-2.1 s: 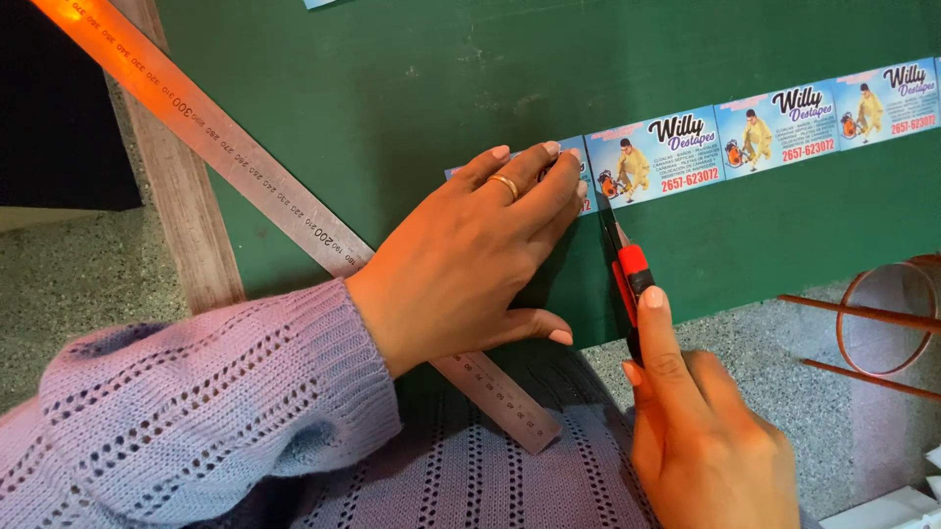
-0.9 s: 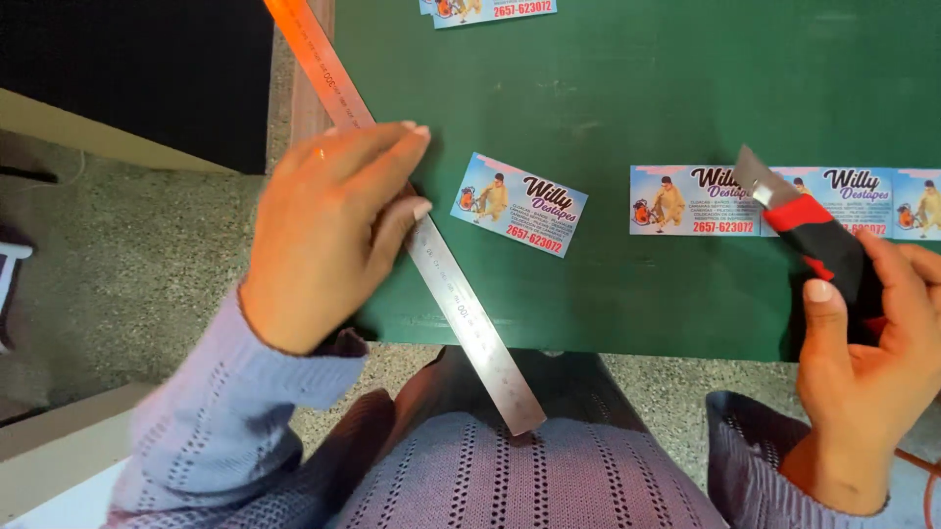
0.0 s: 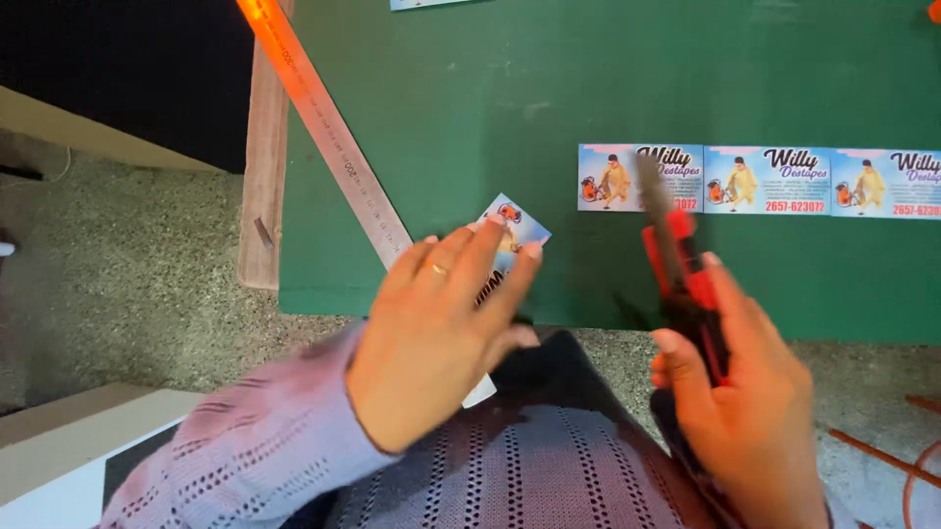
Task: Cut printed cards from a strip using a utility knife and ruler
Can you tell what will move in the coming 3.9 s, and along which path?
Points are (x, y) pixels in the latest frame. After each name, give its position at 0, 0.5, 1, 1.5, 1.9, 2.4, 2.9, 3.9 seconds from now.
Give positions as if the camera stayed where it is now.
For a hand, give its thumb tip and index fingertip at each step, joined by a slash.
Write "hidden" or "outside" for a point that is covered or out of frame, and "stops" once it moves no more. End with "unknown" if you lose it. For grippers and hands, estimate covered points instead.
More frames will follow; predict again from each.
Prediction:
red and black utility knife: (685, 282) (607, 288) (584, 289) (585, 295) (588, 303) (600, 321) (772, 310) (805, 261)
blue printed card: (494, 257) (489, 243) (485, 241) (482, 240) (479, 239) (483, 238) (508, 289) (577, 399)
left hand: (532, 330)/(525, 247) (530, 351)/(528, 258) (538, 360)/(533, 250) (543, 357)/(530, 247) (543, 356)/(531, 243) (544, 350)/(531, 244) (545, 348)/(554, 316) (555, 460)/(562, 446)
right hand: (669, 334)/(711, 256) (620, 347)/(625, 283) (597, 352)/(596, 288) (609, 355)/(593, 297) (618, 362)/(602, 308) (633, 380)/(615, 325) (774, 361)/(814, 293) outside

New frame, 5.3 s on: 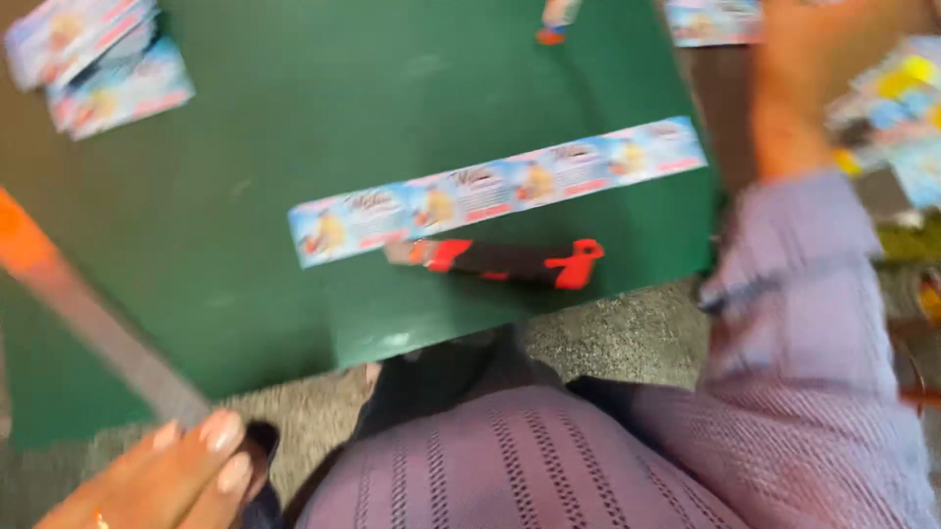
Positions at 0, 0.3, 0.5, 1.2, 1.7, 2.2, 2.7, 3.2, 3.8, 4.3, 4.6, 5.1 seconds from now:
red and black utility knife: (500, 260) (500, 260) (503, 265) (456, 285) (433, 277) (420, 283) (423, 293) (430, 303) (519, 255) (511, 271) (486, 308) (436, 312)
blue printed card: (716, 21) (690, 44) (690, 44) (690, 44) (690, 44) (690, 44) (690, 44) (690, 44) (690, 44) (690, 44) hidden hidden
blue printed card: (350, 223) (350, 223) (350, 223) (361, 236) (355, 235) (349, 237) (352, 235) (350, 231) (341, 239) (257, 254) (235, 270) (266, 249)
right hand: outside/(805, 10) (556, 316)/(554, 246) (547, 290)/(523, 247) (472, 323)/(479, 265) (452, 333)/(459, 272) (442, 348)/(444, 282) (450, 360)/(452, 300) (459, 373)/(461, 312) (532, 298)/(550, 287) (527, 327)/(557, 303) (512, 352)/(531, 316) (467, 356)/(474, 288)

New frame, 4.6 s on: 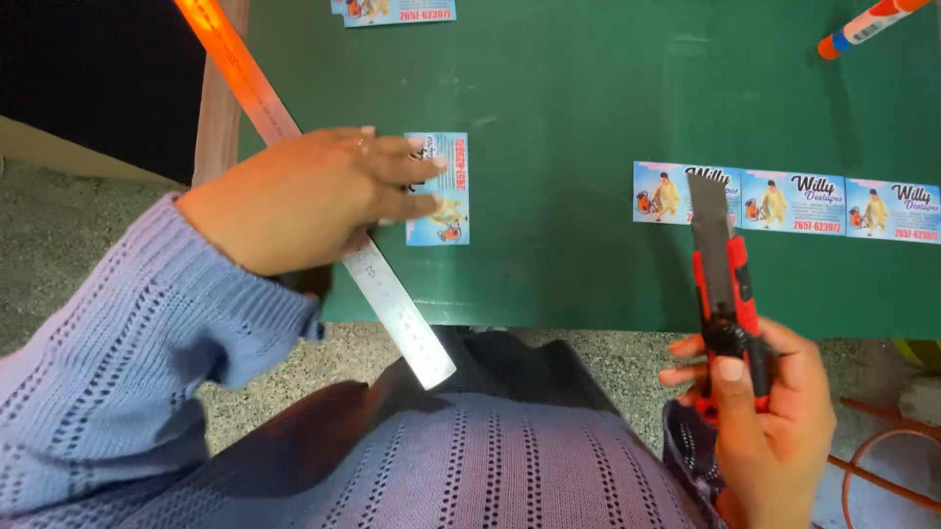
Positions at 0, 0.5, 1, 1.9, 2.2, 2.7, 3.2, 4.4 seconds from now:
red and black utility knife: (723, 301) (655, 291) (593, 237) (583, 245) (588, 254) (596, 267) (744, 197) (740, 205)
long steel ruler: (287, 147) (287, 147) (287, 147) (287, 147) (287, 147) (287, 147) (287, 147) (421, 222)
blue printed card: (437, 188) (487, 175) (500, 180) (492, 183) (493, 184) (492, 184) (478, 198) (461, 215)
left hand: (353, 228)/(439, 207) (481, 247)/(497, 179) (555, 326)/(530, 187) (541, 350)/(531, 191) (542, 351)/(531, 192) (541, 350)/(530, 192) (512, 345)/(521, 226) (512, 412)/(455, 380)
right hand: (727, 352)/(739, 322) (662, 341)/(675, 276) (605, 284)/(610, 218) (605, 311)/(594, 239) (612, 321)/(599, 251) (635, 341)/(609, 266) (738, 281)/(760, 209) (671, 454)/(659, 410)

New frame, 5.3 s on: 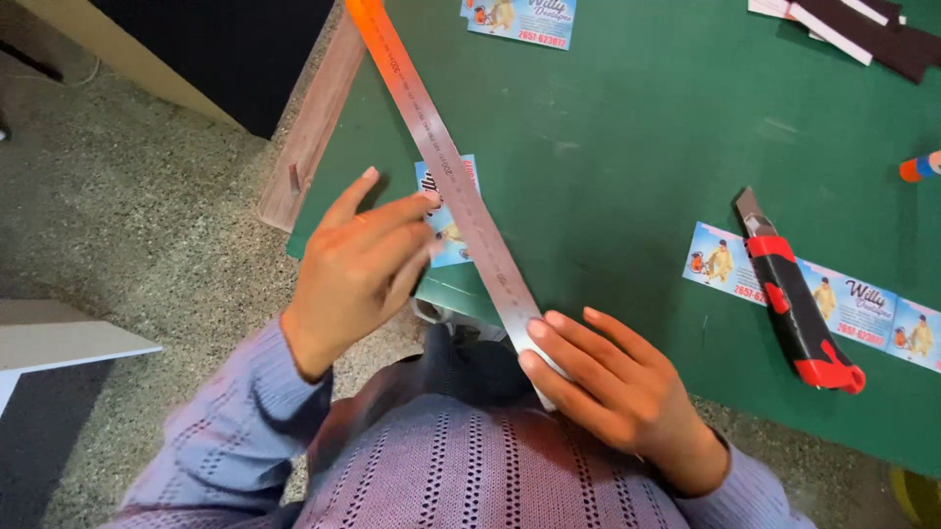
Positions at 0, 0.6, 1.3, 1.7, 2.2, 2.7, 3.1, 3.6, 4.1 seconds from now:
red and black utility knife: (793, 298) (793, 298) (793, 298) (793, 298) (793, 298) (793, 298) (793, 298) (668, 211) (516, 212)
long steel ruler: (450, 176) (477, 143) (448, 146) stops
left hand: (440, 249)/(430, 239) (465, 238)/(444, 194) (431, 196)/(451, 167) (435, 198)/(451, 169) (432, 201)/(453, 167) (431, 203)/(452, 167) (436, 201)/(450, 170) (492, 253)/(449, 166) (495, 266)/(455, 169)
right hand: (540, 383)/(531, 364) (556, 377)/(559, 364) (505, 355)/(513, 333) (494, 358)/(513, 330) (497, 360)/(513, 327) (499, 359)/(513, 329) (581, 378)/(603, 301) (667, 265)/(678, 211) (522, 234)/(518, 174)

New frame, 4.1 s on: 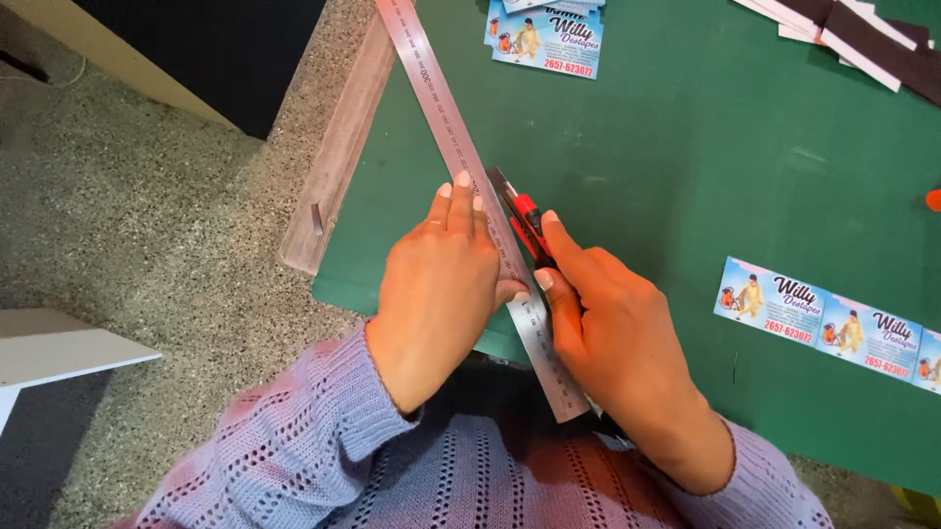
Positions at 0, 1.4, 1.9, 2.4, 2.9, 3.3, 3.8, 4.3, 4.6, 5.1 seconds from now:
red and black utility knife: (547, 257) (685, 357) (672, 275) (672, 275) (672, 275) (672, 275) (672, 275) (672, 275) (671, 269) outside
long steel ruler: (470, 184) (475, 199) (475, 208) (467, 182) (460, 155) stops
blue printed card: hidden hidden (484, 250) (487, 242) (448, 432) outside outside outside stops
thin curved paper sliver: hidden (559, 236) (565, 232) (649, 357) hidden hidden hidden hidden hidden hidden
left hand: (518, 300)/(477, 204) (514, 296)/(474, 226) (502, 366)/(464, 267) (487, 354)/(482, 289) (375, 440)/(394, 431) outside outside/(723, 518) (647, 423)/(624, 367) (598, 393)/(600, 332) (580, 487)/(617, 375)
right hand: (553, 279)/(548, 217) (699, 409)/(690, 332) (543, 355)/(559, 291) (528, 415)/(522, 389) (630, 479)/(692, 450) (708, 512)/(686, 437) outside outside (672, 350)/(721, 281) outside

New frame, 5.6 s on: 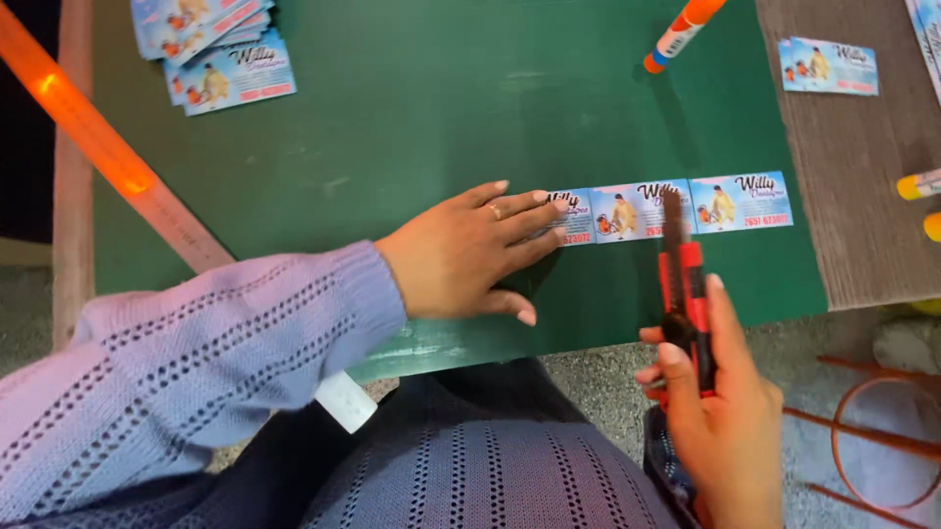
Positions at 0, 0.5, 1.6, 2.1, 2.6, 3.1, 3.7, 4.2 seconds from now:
red and black utility knife: (682, 301) (629, 281) (614, 288) (618, 304) (677, 329) (680, 331) (660, 318) (646, 291)
blue printed card: (541, 219) (546, 215) (537, 217) (539, 215) (528, 215) (462, 214) (446, 231) (412, 260)
left hand: (534, 322)/(566, 232) (553, 340)/(577, 232) (553, 344)/(578, 227) (555, 343)/(579, 223) (550, 340)/(567, 224) (432, 238)/(492, 208) (415, 246)/(464, 214) (415, 335)/(435, 256)
right hand: (673, 342)/(706, 274) (622, 324)/(645, 264) (607, 354)/(629, 284) (613, 373)/(633, 305) (670, 380)/(700, 319) (674, 380)/(703, 319) (651, 368)/(695, 303) (643, 345)/(615, 320)

